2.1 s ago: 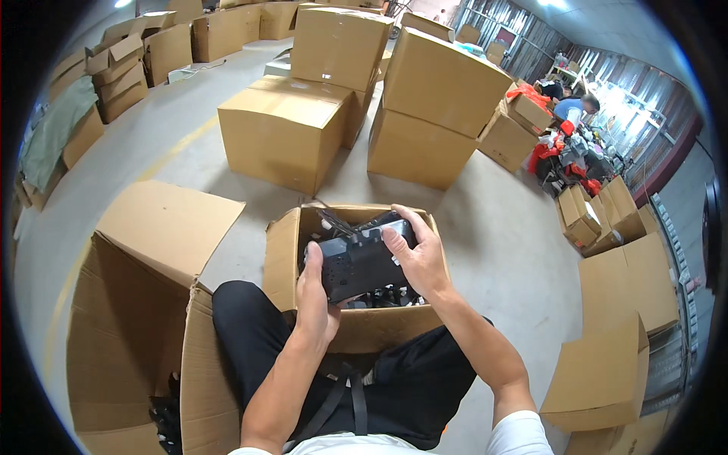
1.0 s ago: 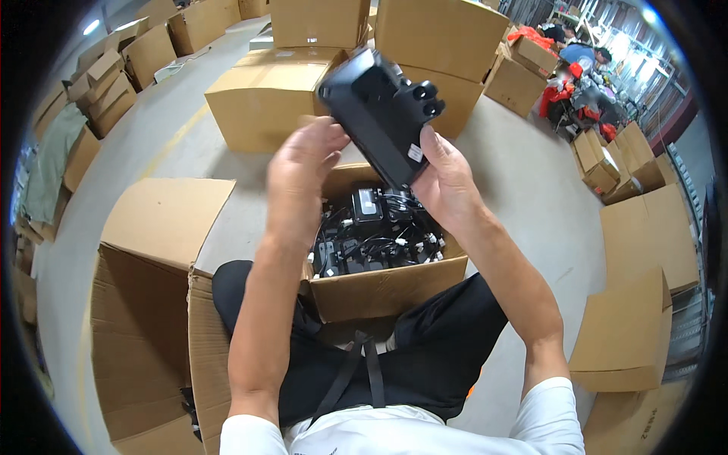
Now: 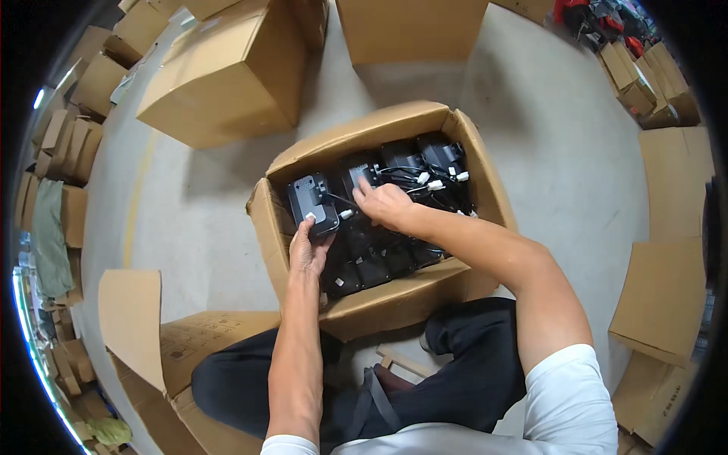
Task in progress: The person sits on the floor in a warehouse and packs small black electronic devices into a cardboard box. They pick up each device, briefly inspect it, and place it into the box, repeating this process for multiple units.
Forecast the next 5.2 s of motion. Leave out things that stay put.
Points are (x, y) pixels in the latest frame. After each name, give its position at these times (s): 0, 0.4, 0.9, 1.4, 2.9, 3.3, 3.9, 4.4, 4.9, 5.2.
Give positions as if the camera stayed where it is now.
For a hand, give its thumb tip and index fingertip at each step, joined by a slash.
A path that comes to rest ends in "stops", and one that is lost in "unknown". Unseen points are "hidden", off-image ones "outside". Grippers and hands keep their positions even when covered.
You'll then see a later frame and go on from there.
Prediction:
black electronic device with cable: (313, 205) (326, 200) (324, 200) (323, 196) (335, 196) stops
black electronic device with cable: hidden hidden hidden hidden hidden hidden (194, 432) (129, 435) (257, 419) (423, 153)
black electronic device with cable: hidden hidden hidden hidden hidden hidden (172, 426) (82, 399) (298, 435) (146, 258)
left hand: (312, 217)/(315, 213) (329, 212)/(332, 210) (341, 209)/(331, 208) (348, 203)/(328, 211) (251, 409)/(243, 404) (255, 415)/(255, 407) (190, 442)/(185, 433) (113, 447)/(96, 394) (215, 408)/(199, 418) (166, 286)/(169, 260)
right hand: (373, 205)/(366, 192) (375, 199)/(375, 182) (381, 201)/(373, 183) (391, 211)/(379, 183) (387, 249)/(379, 223) (454, 236)/(447, 210) (361, 294)/(352, 275) outside/(105, 401) outside/(256, 390) (500, 201)/(444, 159)

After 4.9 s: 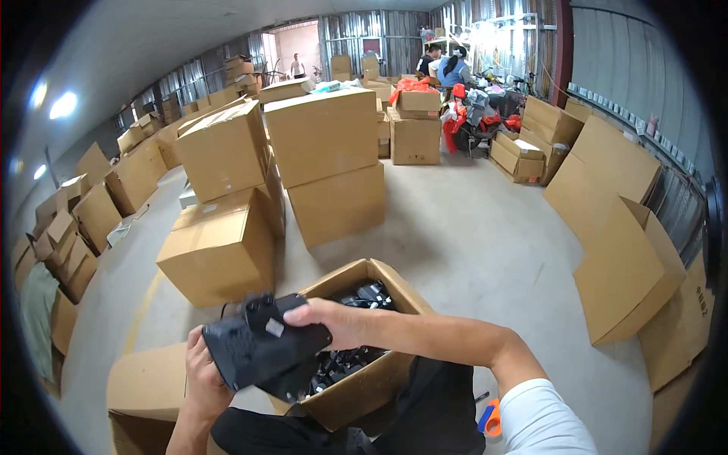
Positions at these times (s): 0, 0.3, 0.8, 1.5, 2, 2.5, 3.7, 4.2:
black electronic device with cable: (267, 339) (313, 258) (293, 270) (276, 320) (297, 322) (275, 281) (280, 343) (284, 345)
black electronic device with cable: (284, 379) (214, 306) (255, 318) (254, 320) hidden hidden hidden hidden
left hand: (240, 367)/(239, 343) (224, 317)/(222, 313) (246, 322)/(255, 317) (283, 337)/(270, 323) (277, 323)/(266, 308) (271, 299)/(272, 296) (279, 347)/(277, 350) (281, 352)/(282, 356)
right hand: (287, 312)/(270, 322) (335, 261)/(326, 262) (318, 279)/(308, 277) (299, 353)/(323, 354) (306, 279)/(305, 288) (292, 229)/(277, 246) (315, 342)/(307, 335) (323, 345)/(308, 334)

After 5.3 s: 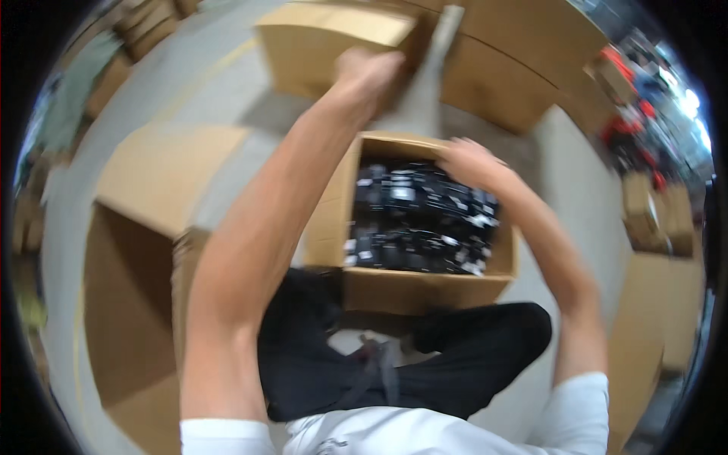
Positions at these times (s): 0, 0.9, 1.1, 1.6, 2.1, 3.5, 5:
black electronic device with cable: hidden hidden (217, 364) hidden hidden hidden (505, 304)
left hand: (400, 63)/(391, 68) (230, 333)/(224, 333) (227, 347)/(225, 353) (176, 338)/(183, 345) (139, 326)/(154, 331) unknown
right hand: (449, 167)/(452, 164) (504, 251)/(504, 245) (501, 253)/(503, 244) (494, 259)/(496, 252) (496, 269)/(497, 260) (236, 278)/(300, 243) (501, 315)/(499, 259)

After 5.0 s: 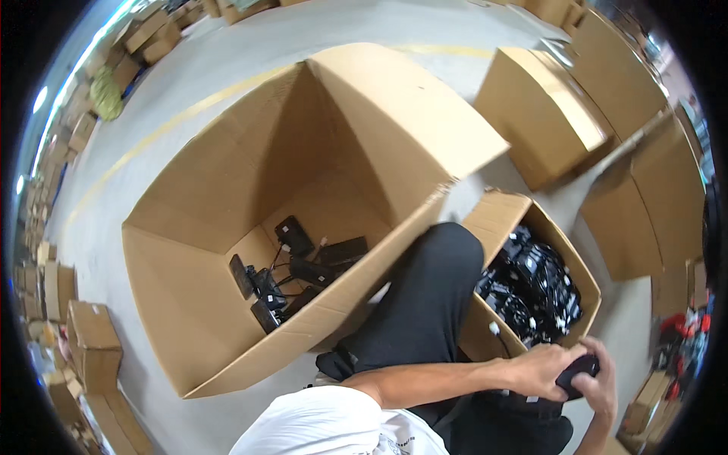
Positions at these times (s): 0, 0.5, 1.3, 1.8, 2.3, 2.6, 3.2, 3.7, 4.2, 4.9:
black electronic device with cable: (578, 373) (579, 327) (631, 276) (495, 285) (491, 278) stops
pair of black electronic devices with cables: hidden hidden hidden hidden hidden hidden (273, 300) (289, 271) (327, 164) (623, 321)
left hand: (561, 395)/(584, 348) (565, 302)/(562, 293) (589, 264)/(590, 260) (545, 262)/(550, 261) (547, 247)/(553, 238) (405, 128)/(406, 119) (290, 278)/(275, 259) (272, 250)/(265, 264) (236, 119)/(226, 147) (580, 319)/(567, 309)
right hand: (573, 378)/(584, 343) (607, 329)/(616, 310) (633, 304)/(623, 292) (475, 283)/(468, 286) (484, 293)/(493, 302) (572, 324)/(576, 328) (572, 369)/(571, 373) (570, 351)/(574, 356) (543, 254)/(548, 224) (663, 264)/(640, 280)

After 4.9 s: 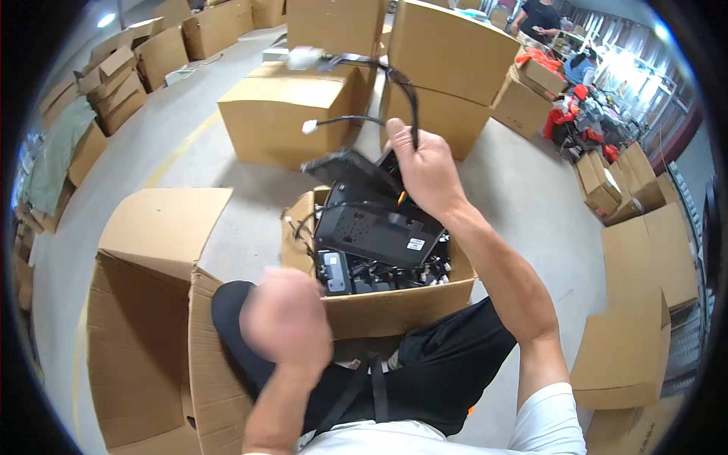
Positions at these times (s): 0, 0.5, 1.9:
pair of black electronic devices with cables: (373, 216) (345, 248) (390, 203)
left hand: (313, 267)/(305, 268) (363, 268)/(342, 244) (328, 212)/(334, 204)
right hand: (391, 124)/(396, 157) (424, 223)/(418, 236) (411, 203)/(407, 210)

